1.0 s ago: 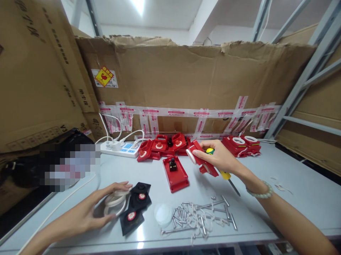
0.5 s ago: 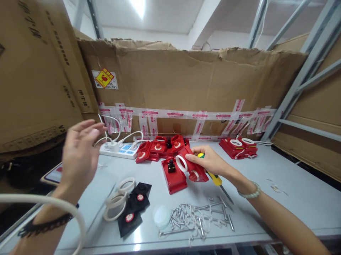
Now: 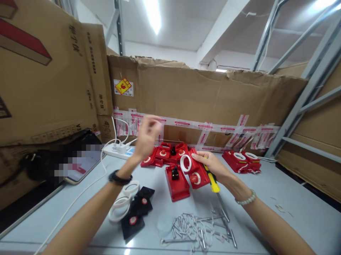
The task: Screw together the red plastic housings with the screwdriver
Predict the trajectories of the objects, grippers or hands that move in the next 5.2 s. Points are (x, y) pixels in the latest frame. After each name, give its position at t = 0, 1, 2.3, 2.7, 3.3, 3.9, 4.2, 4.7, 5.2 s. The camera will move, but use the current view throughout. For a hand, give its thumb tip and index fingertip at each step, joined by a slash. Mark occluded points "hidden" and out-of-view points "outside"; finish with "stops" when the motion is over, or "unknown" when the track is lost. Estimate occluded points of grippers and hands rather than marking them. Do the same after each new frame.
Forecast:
red plastic housing cover with yellow label: (195, 170) (190, 177) (183, 171) (183, 175) (183, 176) (184, 173) (181, 181) (186, 170) (183, 179)
yellow-handled screwdriver: (214, 185) (209, 199) (202, 179) (202, 185) (202, 184) (201, 187) stops
white plastic ring: (185, 163) (181, 165) (176, 170) (173, 176) (174, 174) (176, 176) (170, 184) (178, 170) (159, 170)
left hand: (156, 127)/(161, 124) (184, 170)/(183, 158) unknown
right hand: (193, 155)/(190, 159) (192, 156)/(193, 168) (195, 177)/(190, 183) (194, 181)/(189, 186) (196, 181)/(189, 184) (193, 180)/(190, 186) (191, 187)/(188, 191) (190, 181)/(192, 183) (193, 186)/(188, 189)

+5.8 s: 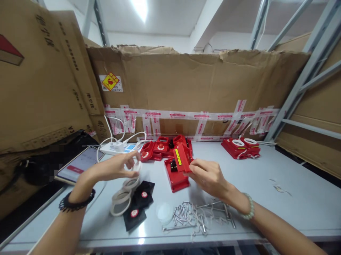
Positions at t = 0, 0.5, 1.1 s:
red plastic housing cover with yellow label: (182, 159) (192, 160) (199, 170)
yellow-handled screwdriver: (206, 180) (216, 180) (227, 173)
white plastic ring: (133, 166) (134, 182) hidden
left hand: (141, 172)/(141, 162) (142, 182)/(144, 173) (175, 189)/(177, 181)
right hand: (188, 171)/(190, 175) (195, 157)/(199, 164) (198, 159)/(207, 165)

